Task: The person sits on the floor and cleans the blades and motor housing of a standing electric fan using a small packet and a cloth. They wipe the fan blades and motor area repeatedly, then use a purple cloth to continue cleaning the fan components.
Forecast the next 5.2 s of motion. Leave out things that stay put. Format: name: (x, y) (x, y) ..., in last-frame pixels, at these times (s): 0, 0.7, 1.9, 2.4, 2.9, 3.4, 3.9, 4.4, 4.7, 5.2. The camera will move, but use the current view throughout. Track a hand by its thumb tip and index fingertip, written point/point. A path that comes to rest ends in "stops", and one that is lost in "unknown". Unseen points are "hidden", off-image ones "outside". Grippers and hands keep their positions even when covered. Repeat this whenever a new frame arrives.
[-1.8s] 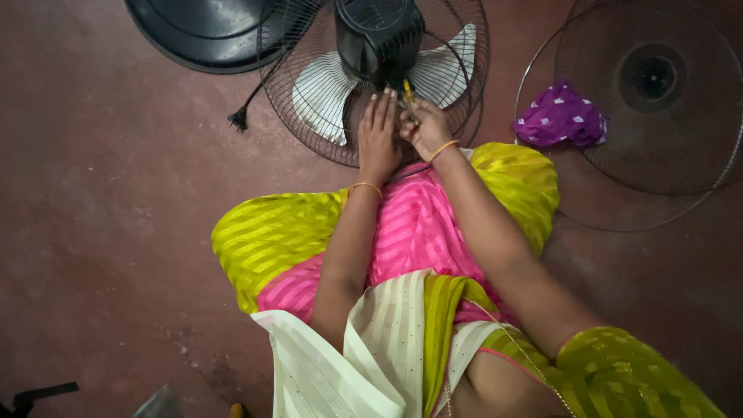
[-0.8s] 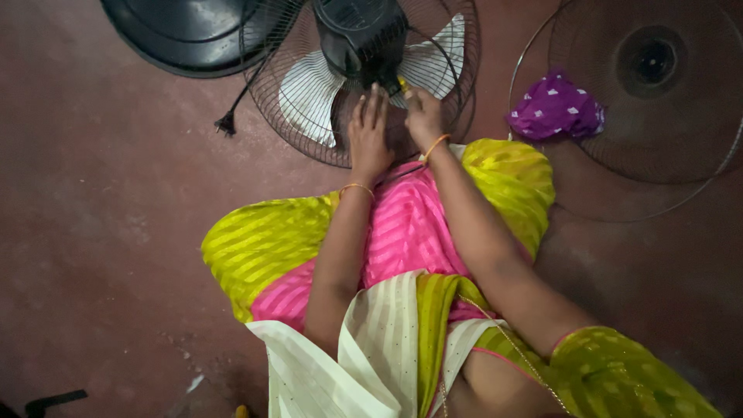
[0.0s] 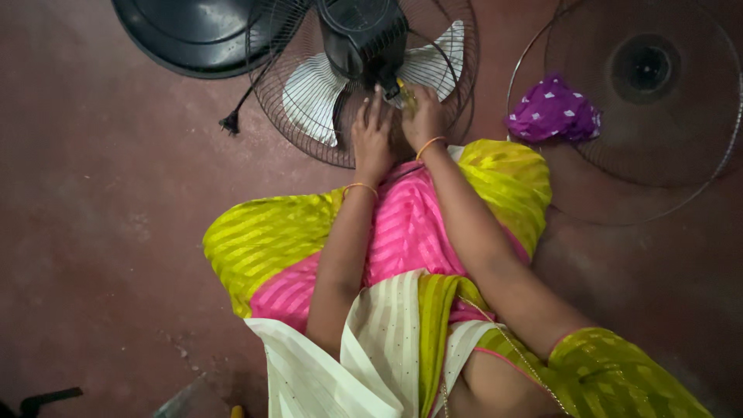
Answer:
small yellow screwdriver: (405, 93) (407, 89) (410, 89) (405, 88) (404, 85) (407, 87) (403, 80) (399, 78) (393, 84) (395, 84)
left hand: (390, 131)/(393, 106) (389, 131)/(395, 105) (384, 133)/(377, 85) (386, 130)/(380, 89) (386, 130)/(384, 93) (387, 137)/(384, 95) stops
right hand: (404, 96)/(406, 86) (403, 87)/(410, 84) (394, 87)/(405, 99) (407, 93)/(405, 77) (411, 91)/(406, 82) (414, 85)/(407, 90) (411, 78)/(406, 88) (403, 84)/(402, 73) (390, 91)/(392, 77) (385, 92)/(392, 73)

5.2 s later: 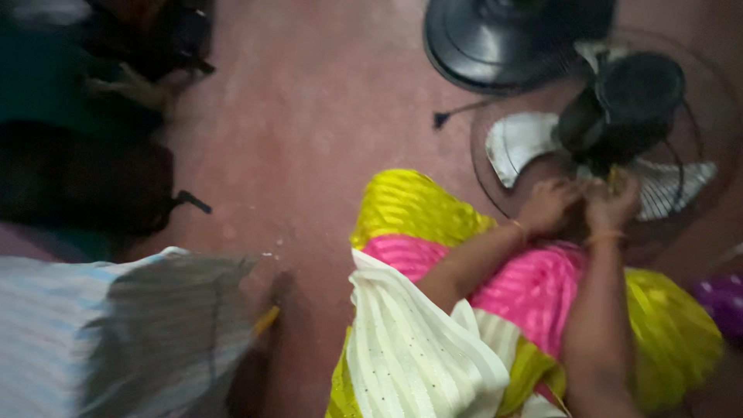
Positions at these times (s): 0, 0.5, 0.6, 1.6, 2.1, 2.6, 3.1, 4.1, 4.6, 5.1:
small yellow screwdriver: (614, 179) (616, 185) (619, 187) (611, 169) (615, 175) (617, 176) (607, 178) (631, 182) (632, 181) (639, 180)
left hand: (573, 211)/(590, 182) (568, 216)/(588, 181) (569, 219)/(591, 183) (572, 215)/(594, 174) (569, 216)/(594, 173) (574, 211)/(596, 172) (578, 212)/(598, 172) (586, 213)/(604, 182) (585, 209)/(612, 175) (588, 209)/(613, 176)
right hand: (598, 179)/(619, 169) (605, 189)/(613, 174) (607, 188)/(616, 175) (608, 168)/(612, 164) (612, 170)/(615, 166) (606, 173)/(614, 168) (596, 169)/(607, 169) (625, 182)/(639, 175) (631, 181)/(634, 186) (632, 181)/(643, 183)

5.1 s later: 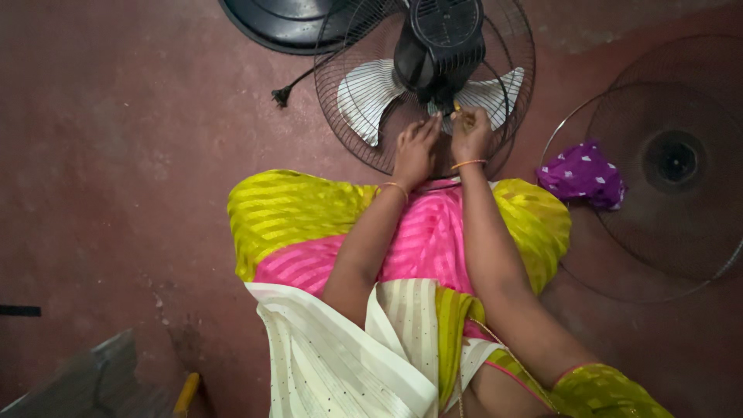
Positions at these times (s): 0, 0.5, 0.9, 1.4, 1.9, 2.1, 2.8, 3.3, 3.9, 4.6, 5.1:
left hand: (432, 153)/(439, 117) (431, 154)/(441, 115) (434, 152)/(442, 117) (433, 156)/(441, 117) (433, 154)/(442, 117) (433, 152)/(442, 114) (434, 152)/(441, 117) (434, 151)/(440, 122) (432, 150)/(441, 125) (430, 152)/(443, 124) (428, 156)/(439, 134)
right hand: (455, 115)/(464, 113) (469, 105)/(466, 109) (456, 110)/(462, 107) (461, 109)/(466, 107) (470, 109)/(464, 107) (464, 108)/(467, 109) (451, 114)/(461, 109) (448, 111)/(461, 109) (454, 111)/(465, 109) (461, 121)/(460, 114) (469, 119)/(463, 116)

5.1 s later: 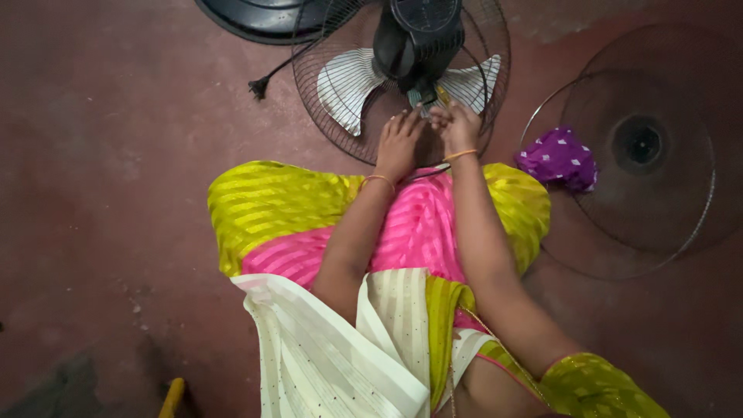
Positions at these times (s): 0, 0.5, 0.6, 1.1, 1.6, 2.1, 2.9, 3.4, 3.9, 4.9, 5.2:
small yellow screwdriver: (445, 99) (441, 104) (439, 97) (437, 104) (451, 95) (497, 105) (536, 163) (535, 144) (535, 120) (452, 105) (446, 104)
right hand: (452, 103)/(445, 100) (439, 109)/(444, 104) (447, 105)/(444, 103) (434, 112)/(445, 108) (472, 103)/(457, 103) (519, 104)/(512, 102) (552, 157)/(551, 158) (571, 160)/(573, 162) (549, 118)/(543, 124) (452, 111)/(457, 105) (455, 113)/(453, 114)

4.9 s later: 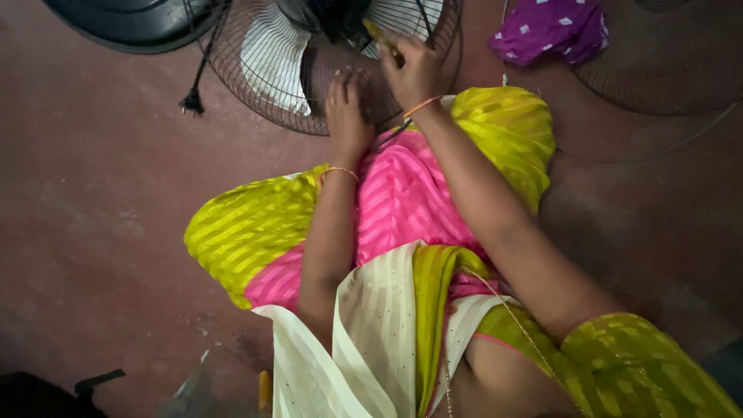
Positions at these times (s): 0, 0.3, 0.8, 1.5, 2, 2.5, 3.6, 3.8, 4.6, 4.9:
right hand: (384, 44)/(387, 34) (393, 40)/(392, 41) (382, 41)/(377, 55) (394, 35)/(395, 26) (395, 30)/(391, 19) (400, 26)/(393, 17) (400, 27)/(392, 19) stops

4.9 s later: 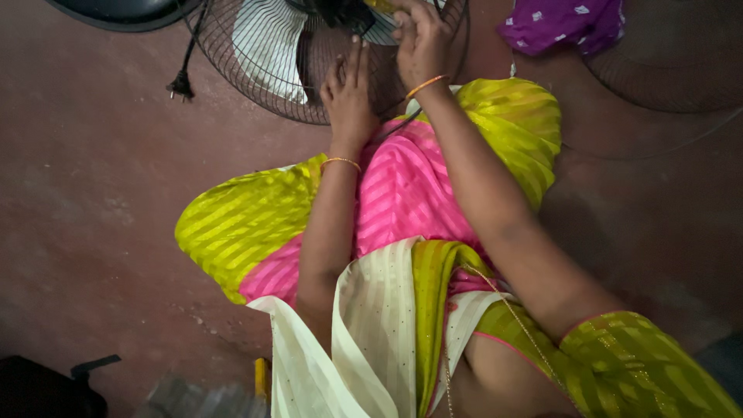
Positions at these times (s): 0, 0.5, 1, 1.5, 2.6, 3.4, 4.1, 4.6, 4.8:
small yellow screwdriver: (381, 6) (379, 9) (382, 4) (383, 6) (386, 6) (389, 16) (384, 24) (387, 10) (388, 11)
right hand: (405, 13)/(395, 5) (402, 13)/(393, 3) (405, 14)/(396, 4) (405, 12)/(396, 3) (406, 11)/(399, 5) (414, 9)/(402, 31) (402, 20)/(396, 38) (402, 24)/(393, 4) (400, 22)/(394, 6)

